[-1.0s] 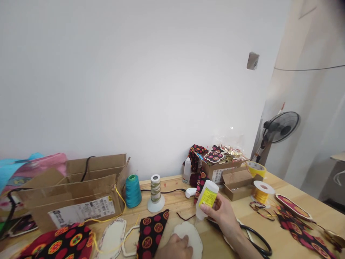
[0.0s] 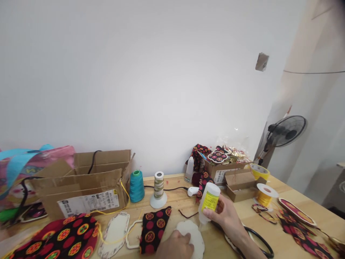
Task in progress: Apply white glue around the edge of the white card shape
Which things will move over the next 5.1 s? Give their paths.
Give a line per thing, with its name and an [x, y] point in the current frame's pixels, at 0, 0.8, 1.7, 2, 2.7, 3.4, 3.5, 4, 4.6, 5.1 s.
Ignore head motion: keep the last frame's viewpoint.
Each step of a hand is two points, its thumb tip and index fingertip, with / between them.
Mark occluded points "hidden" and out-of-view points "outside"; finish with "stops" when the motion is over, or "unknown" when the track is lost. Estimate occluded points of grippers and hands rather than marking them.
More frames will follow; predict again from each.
white glue bottle with yellow label: [209, 202] [208, 205] [208, 205] [209, 202] [220, 213] [216, 218] [215, 222] [217, 219] [218, 217] [218, 220]
left hand: outside/[193, 250] outside/[194, 253] outside/[195, 253] outside/[195, 254] [175, 232]/[185, 230] [177, 234]/[188, 238] [177, 234]/[187, 237] [180, 233]/[189, 237] [182, 238]/[191, 243] [182, 236]/[191, 238]
right hand: [203, 212]/[204, 197] [204, 215]/[204, 201] [205, 216]/[204, 202] [204, 213]/[204, 198] [213, 216]/[215, 208] [208, 227]/[213, 219] [207, 229]/[212, 221] [209, 228]/[213, 219] [210, 224]/[214, 214] [212, 229]/[214, 219]

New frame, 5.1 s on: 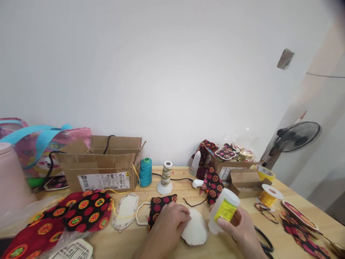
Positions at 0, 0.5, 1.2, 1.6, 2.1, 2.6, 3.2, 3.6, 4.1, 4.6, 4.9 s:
white glue bottle with yellow label: [224, 210] [213, 208] [196, 207] [196, 208] [198, 209] [197, 210] [199, 211] [201, 212] [206, 215] stops
left hand: [187, 220]/[195, 223] [184, 216]/[191, 216] [182, 214]/[193, 216] [182, 214]/[195, 212] [185, 217]/[195, 218] [184, 219]/[196, 218] [186, 219]/[197, 219] [184, 221]/[194, 217] stops
right hand: [218, 217]/[219, 209] [206, 216]/[208, 205] [188, 218]/[190, 203] [189, 219]/[191, 205] [191, 225]/[192, 209] [193, 226]/[193, 208] [195, 230]/[193, 210] [197, 229]/[194, 210] [201, 232]/[197, 212] [200, 235]/[196, 214] [202, 235]/[197, 214]

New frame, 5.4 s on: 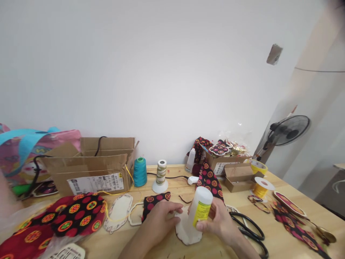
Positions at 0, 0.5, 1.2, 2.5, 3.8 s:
white glue bottle with yellow label: [201, 209] [204, 210] [205, 209] [221, 197] [220, 210]
left hand: [178, 220]/[185, 208] [184, 228]/[190, 219] [184, 227]/[190, 217] [185, 226]/[190, 216] [184, 228]/[190, 219]
right hand: [198, 228]/[195, 210] [199, 228]/[198, 212] [199, 228]/[197, 211] [216, 208]/[213, 194] [212, 219]/[214, 208]

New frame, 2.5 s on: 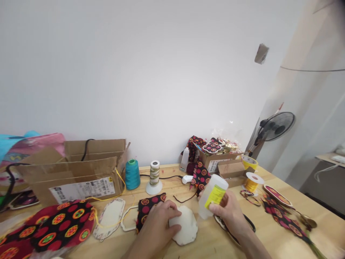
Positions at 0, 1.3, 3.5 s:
white glue bottle with yellow label: [213, 196] [213, 209] [196, 189]
left hand: [179, 227]/[184, 217] [178, 229]/[184, 219] [190, 239]/[193, 224]
right hand: [208, 207]/[206, 193] [205, 218]/[207, 207] [189, 195]/[193, 185]

